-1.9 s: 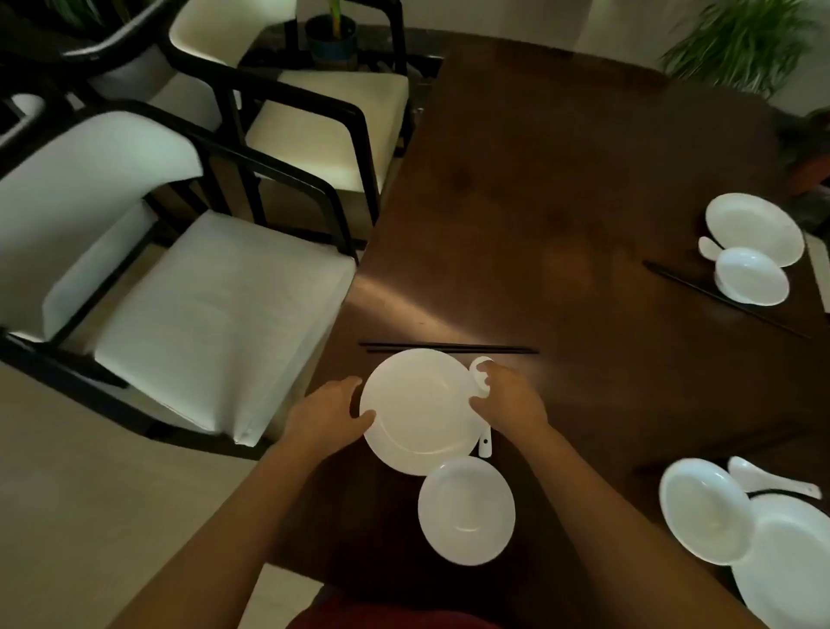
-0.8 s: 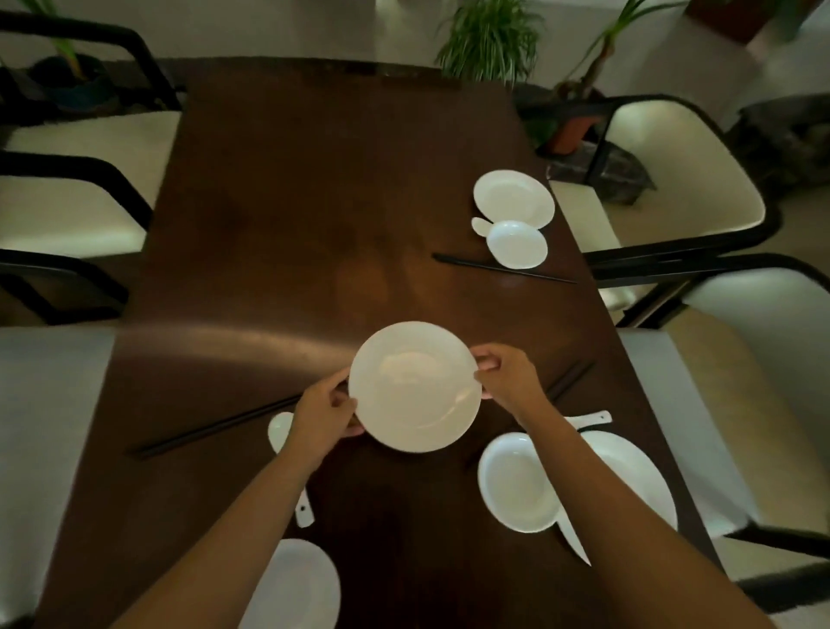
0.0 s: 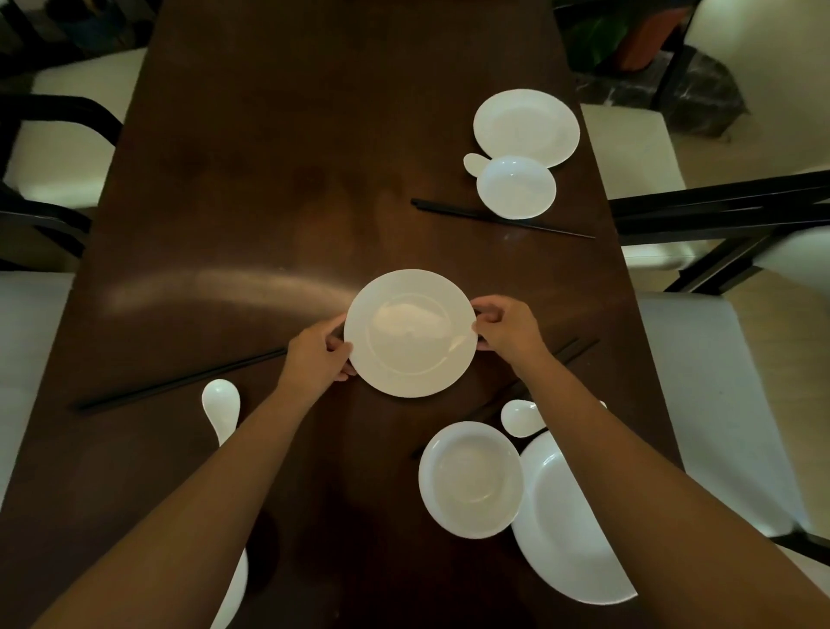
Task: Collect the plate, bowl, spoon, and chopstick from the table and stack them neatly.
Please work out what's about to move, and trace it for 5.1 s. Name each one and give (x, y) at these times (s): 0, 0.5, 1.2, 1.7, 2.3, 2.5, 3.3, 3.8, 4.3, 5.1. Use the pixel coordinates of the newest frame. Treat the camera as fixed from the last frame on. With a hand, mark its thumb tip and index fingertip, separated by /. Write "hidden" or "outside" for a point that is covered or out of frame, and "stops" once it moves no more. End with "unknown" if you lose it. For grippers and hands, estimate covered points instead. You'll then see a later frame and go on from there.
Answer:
white plate: (411, 333) (407, 333) (432, 340) (435, 341) (391, 354) (432, 399) hidden hidden hidden hidden
white plate: (571, 529) (571, 529) (586, 511) (650, 534) (472, 346) (444, 337) (401, 315) (376, 312) stops
left hand: (349, 344)/(345, 311) (357, 361)/(348, 328) (384, 370)/(370, 330) (386, 370)/(368, 330) (376, 342)/(378, 350) (391, 368)/(381, 350) (344, 334)/(335, 311) (323, 329)/(313, 320) (419, 192)/(413, 154) (479, 125)/(467, 126)
right hand: (475, 323)/(470, 307) (624, 444)/(627, 416) (641, 548)/(652, 504) (721, 568)/(734, 522) (534, 363)/(530, 323) (504, 347)/(500, 310) (457, 316)/(458, 293) (431, 312)/(435, 289) (504, 208)/(510, 180) (568, 134)/(571, 131)

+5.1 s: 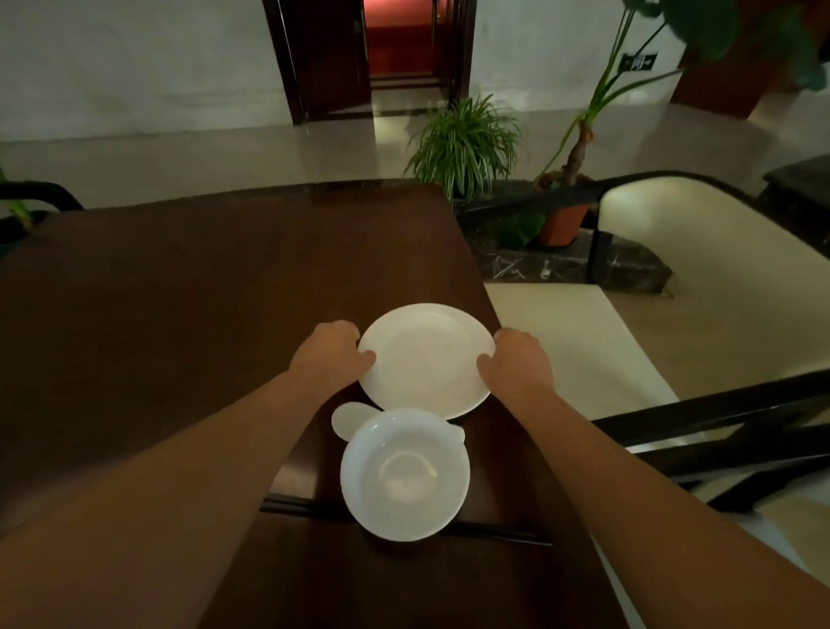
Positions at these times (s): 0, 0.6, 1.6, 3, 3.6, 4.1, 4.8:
white plate: (427, 359) (328, 325) outside outside stops
small white bowl: (405, 475) (405, 475) (405, 475) (405, 475) (319, 510) outside outside
left hand: (369, 350)/(356, 350) (230, 327)/(240, 312) outside (363, 550)/(357, 442) (287, 600)/(264, 474) outside outside
right hand: (487, 355)/(492, 348) (422, 314)/(415, 289) outside (438, 467)/(454, 400) (377, 492)/(379, 437) outside outside

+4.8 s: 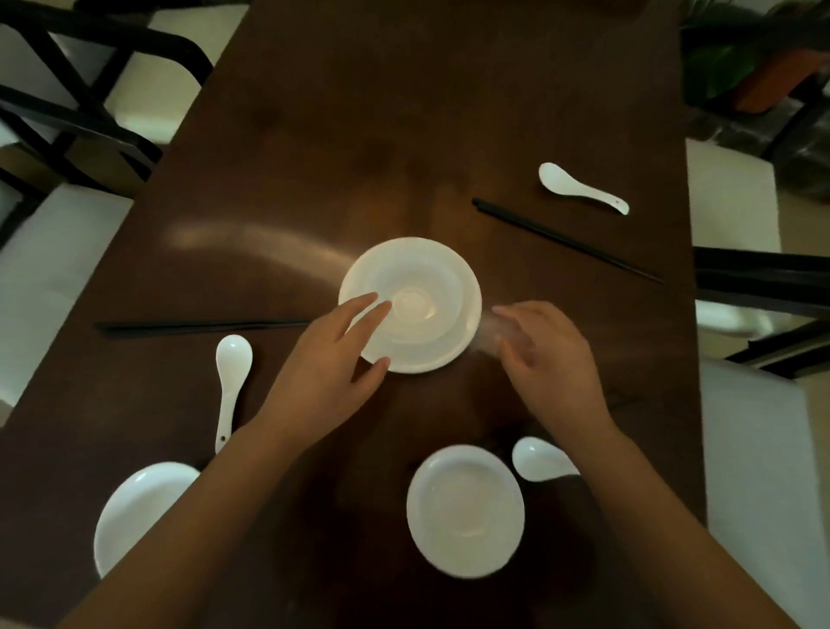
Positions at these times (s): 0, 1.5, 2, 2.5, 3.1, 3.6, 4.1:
small white bowl: (466, 511) (415, 296) (412, 295) (409, 293) (409, 293) (409, 293) hidden
small white bowl: (143, 512) (143, 512) (143, 512) (143, 512) (141, 536) (149, 522) (342, 310)
left hand: (388, 359)/(387, 296) (366, 312)/(362, 271) (370, 306)/(362, 268) (243, 356)/(249, 333) (111, 524)/(123, 470) (111, 499)/(137, 477) (286, 294)/(302, 279)
right hand: (500, 338)/(497, 309) (450, 314)/(465, 264) (450, 303)/(460, 266) (319, 374)/(334, 336) (190, 515)/(219, 467) (223, 509)/(220, 473) (417, 323)/(417, 301)

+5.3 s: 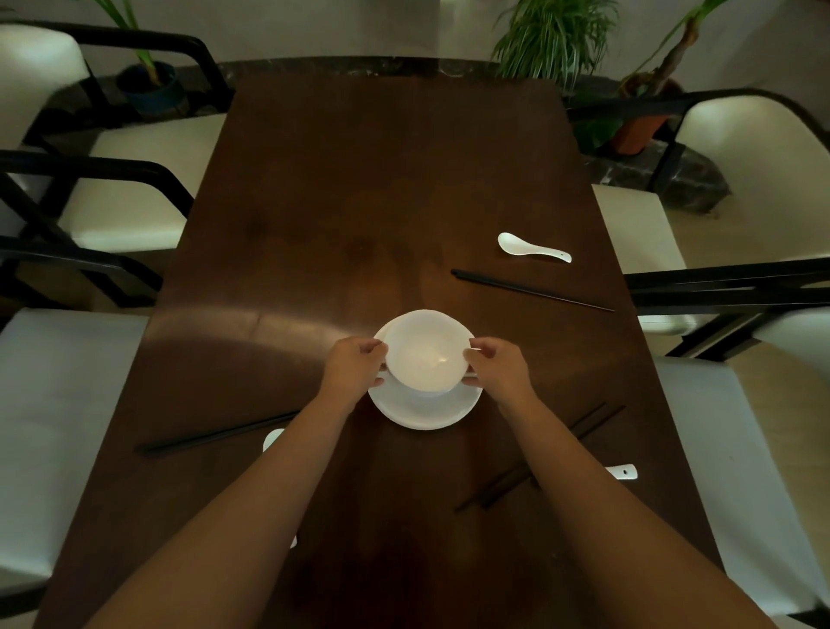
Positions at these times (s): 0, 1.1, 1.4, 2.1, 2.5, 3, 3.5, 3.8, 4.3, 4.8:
white ceramic spoon: (274, 442) (282, 478) (304, 490) (486, 480) (518, 452) (569, 494) hidden hidden hidden hidden
white ceramic spoon: (619, 472) (619, 472) (619, 472) (619, 472) (584, 486) (566, 436) (555, 395) (529, 336) (510, 321) (548, 312)
white ceramic spoon: (530, 249) (530, 249) (530, 249) (530, 249) (530, 249) (530, 249) (530, 249) (530, 249) (523, 249) (583, 301)
left hand: (378, 344)/(379, 341) (291, 514)/(285, 511) (305, 519)/(311, 513) (475, 515)/(487, 495) (506, 487)/(509, 463) (563, 470)/(581, 451) (551, 428)/(558, 419) (529, 361)/(533, 353) (515, 341)/(518, 333) (554, 336)/(559, 328)
right hand: (466, 352)/(470, 344) (304, 438)/(301, 430) (330, 439)/(331, 435) (583, 476)/(572, 450) (589, 465)/(588, 471) (581, 420)/(579, 404) (563, 375)/(560, 371) (565, 263)/(561, 263) (542, 252)/(537, 254) (574, 312)/(574, 315)

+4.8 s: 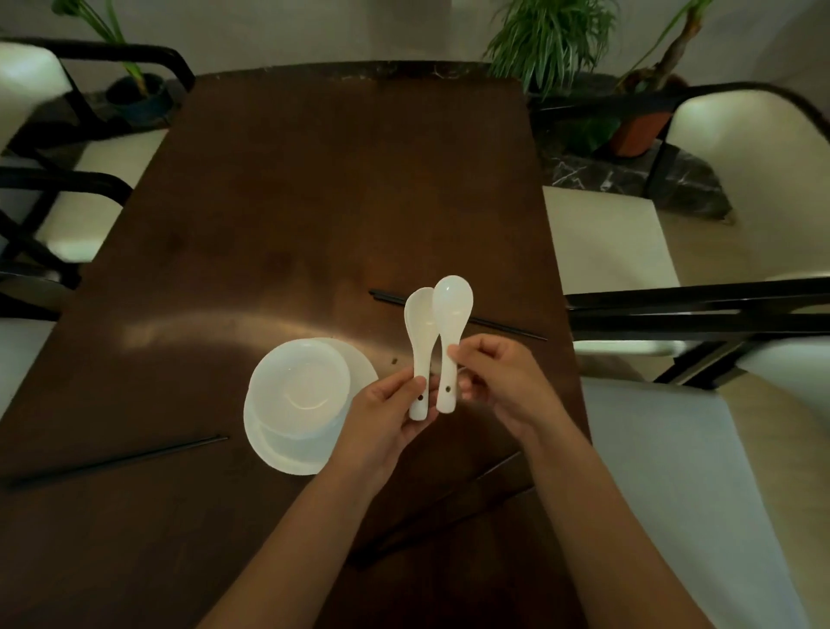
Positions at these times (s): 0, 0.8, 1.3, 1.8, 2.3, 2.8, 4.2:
white ceramic spoon: (450, 337) (414, 393) (320, 389) (265, 382) (271, 386) (257, 388) (248, 390)
left hand: (425, 376)/(433, 367) (404, 426)/(411, 412) (269, 410)/(276, 402) (218, 376)/(221, 372) (229, 370)/(233, 365) (115, 457)/(122, 435) (143, 461)/(154, 446)
right hand: (447, 349)/(445, 353) (424, 356)/(431, 338) (363, 366)/(365, 352) (320, 376)/(323, 365) (328, 377)/(330, 364) (266, 423)/(273, 399) (240, 398)/(242, 383)

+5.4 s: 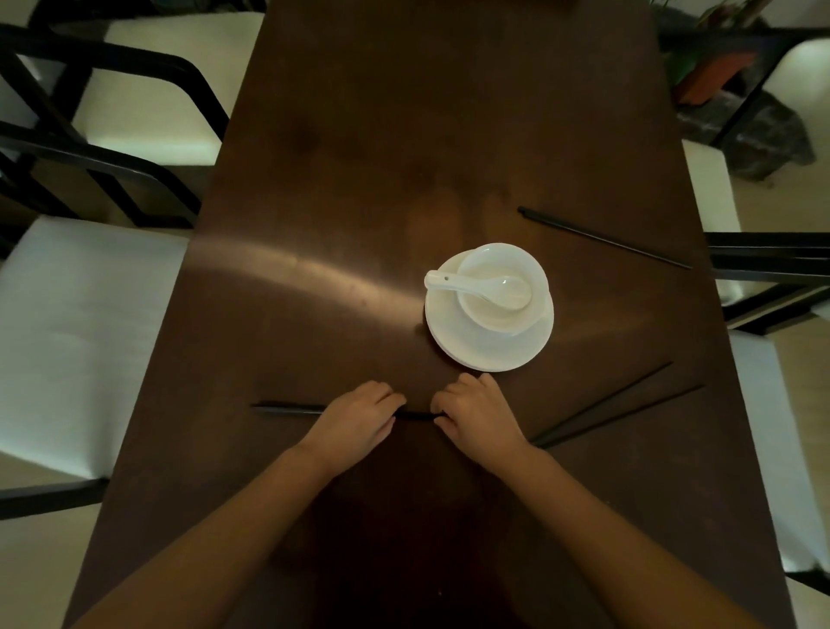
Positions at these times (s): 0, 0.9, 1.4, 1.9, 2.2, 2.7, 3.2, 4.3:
pair of black chopsticks: (357, 411) (513, 424) (533, 444) (552, 453) (606, 465) (654, 452) (623, 386) (640, 391)
pair of black chopsticks: (603, 411) (600, 415) (619, 456) (602, 458) (610, 434) (635, 431) (594, 378) (610, 382)
pair of black chopsticks: (602, 237) (602, 237) (602, 237) (602, 237) (602, 237) (602, 237) (602, 237) (719, 321)
left hand: (396, 415)/(404, 401) (494, 439)/(509, 431) (519, 450)/(532, 442) (537, 445)/(550, 448) (594, 460)/(607, 456) (631, 450)/(652, 448) (604, 395)/(626, 394) (624, 391)/(639, 391)
right hand: (436, 412)/(434, 409) (591, 386)/(619, 401) (620, 444)/(640, 442) (607, 431)/(618, 450) (615, 415)/(622, 423) (646, 400)/(642, 402) (651, 265)/(655, 237) (799, 349)/(795, 348)

